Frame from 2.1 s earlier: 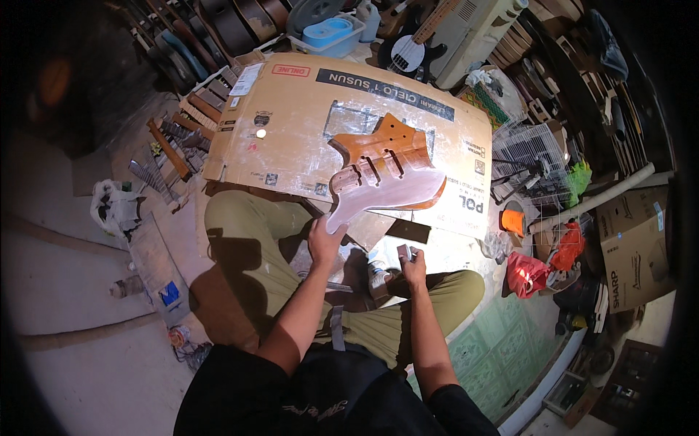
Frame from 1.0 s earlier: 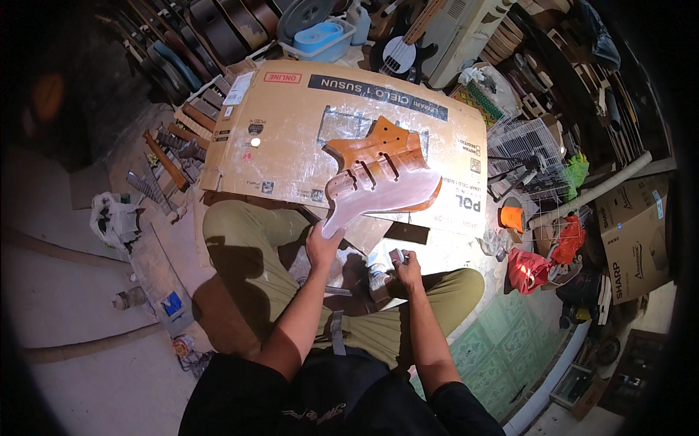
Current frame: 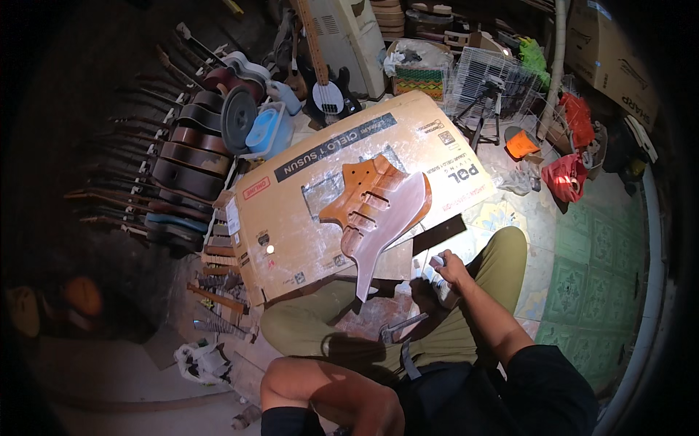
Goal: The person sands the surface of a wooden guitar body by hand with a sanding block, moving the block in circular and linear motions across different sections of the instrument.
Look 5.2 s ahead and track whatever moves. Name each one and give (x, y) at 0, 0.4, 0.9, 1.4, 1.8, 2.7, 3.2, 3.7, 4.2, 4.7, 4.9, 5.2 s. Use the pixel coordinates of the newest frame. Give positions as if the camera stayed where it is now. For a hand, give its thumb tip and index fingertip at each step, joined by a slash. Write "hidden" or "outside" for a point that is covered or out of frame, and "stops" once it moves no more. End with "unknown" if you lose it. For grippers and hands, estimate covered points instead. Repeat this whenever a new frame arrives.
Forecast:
small sanding block: (437, 263) (437, 261) (436, 261) (445, 261) (443, 250) (428, 196) (423, 208) (417, 222) (431, 197) (420, 217) (413, 230) (415, 227)
left hand: outside/(376, 426) (371, 424)/(404, 392) (386, 290)/(410, 262) (345, 247)/(364, 240) (385, 263)/(356, 251) (387, 226)/(359, 215) stops
right hand: (435, 269)/(441, 256) (432, 264)/(441, 257) (436, 267)/(440, 255) (440, 267)/(445, 256) (441, 256)/(446, 242) (433, 209)/(427, 195) (430, 216)/(423, 204) (425, 226)/(419, 214) (432, 215)/(426, 202) (429, 223)/(423, 210) (418, 243)/(411, 229) (420, 234)/(415, 221)

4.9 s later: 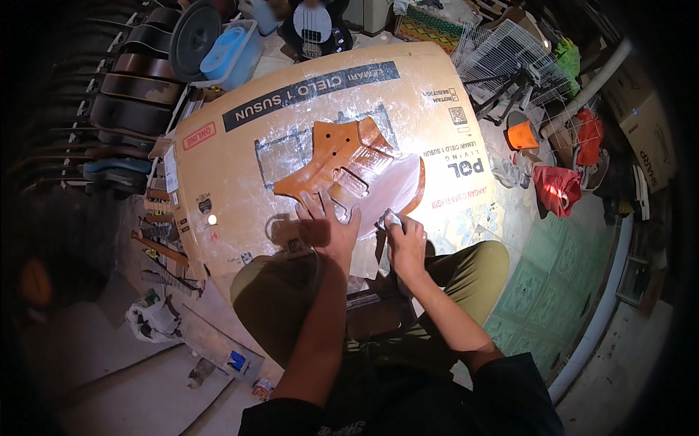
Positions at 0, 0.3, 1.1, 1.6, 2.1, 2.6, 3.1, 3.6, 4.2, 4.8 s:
small sanding block: (389, 220) (393, 218) (407, 186) (378, 213) (416, 165) (377, 207) (410, 161) (365, 207) (384, 196) (410, 185)
left hand: (355, 208)/(321, 187) (355, 208)/(322, 188) (357, 209)/(324, 189) (355, 209)/(322, 190) (357, 209)/(326, 189) (351, 210)/(323, 191) (345, 208)/(326, 189) (335, 210)/(322, 192) (332, 209)/(322, 189) (337, 211)/(326, 188)
right hand: (391, 236)/(387, 219) (397, 228)/(394, 212) (403, 207)/(401, 192) (389, 220)/(385, 206) (412, 189)/(412, 174) (388, 212)/(385, 198) (407, 185)/(409, 169) (379, 211)/(375, 200) (380, 208)/(378, 196) (406, 206)/(408, 193)

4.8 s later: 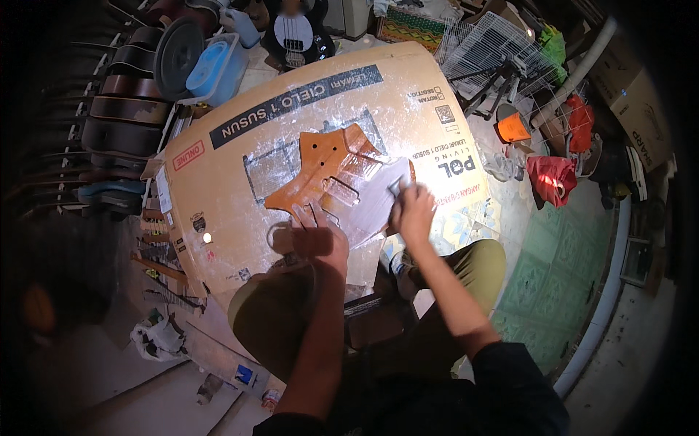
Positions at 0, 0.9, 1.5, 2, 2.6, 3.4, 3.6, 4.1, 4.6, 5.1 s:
small sanding block: (400, 189) (405, 179) (397, 185) (394, 214) (392, 219) (402, 194) (412, 189) (399, 214) (403, 202) (402, 189)

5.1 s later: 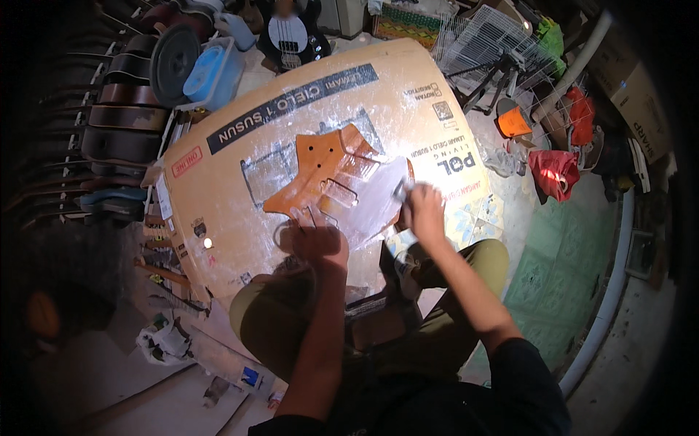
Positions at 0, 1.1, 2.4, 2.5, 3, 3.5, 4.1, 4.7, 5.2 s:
small sanding block: (404, 190) (396, 169) (358, 233) (396, 182) (458, 199) (454, 196) stops
left hand: (324, 227)/(312, 209) (325, 227)/(311, 202) (321, 229)/(311, 208) (323, 230)/(313, 210) (345, 222)/(315, 208) (437, 183)/(417, 154) (380, 231)/(345, 218) (395, 230)/(356, 213) (414, 199)/(384, 169)
right hand: (407, 204)/(405, 187) (388, 190)/(386, 178) (364, 234)/(361, 225) (391, 198)/(390, 187) (453, 205)/(465, 192) (453, 199)/(463, 189) (452, 196)/(460, 188) (446, 197)/(456, 188) (446, 197)/(454, 188)

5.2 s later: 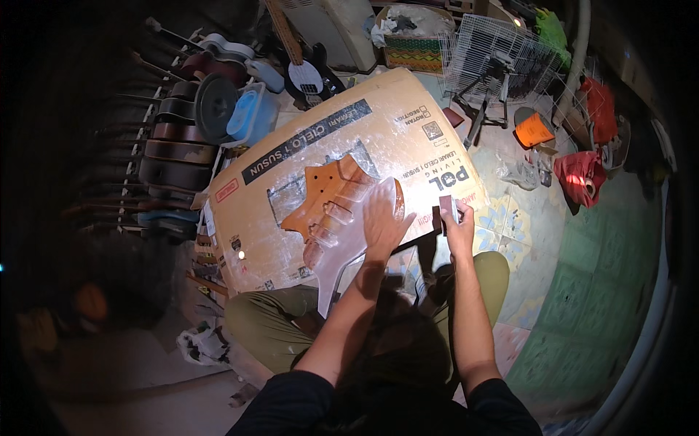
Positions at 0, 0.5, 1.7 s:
small sanding block: (449, 209) (443, 212) (425, 259)
left hand: (412, 215)/(382, 190) (348, 286)/(323, 280) (339, 285)/(335, 275)
right hand: (442, 210)/(453, 202) (437, 217)/(449, 205) (424, 265)/(431, 252)

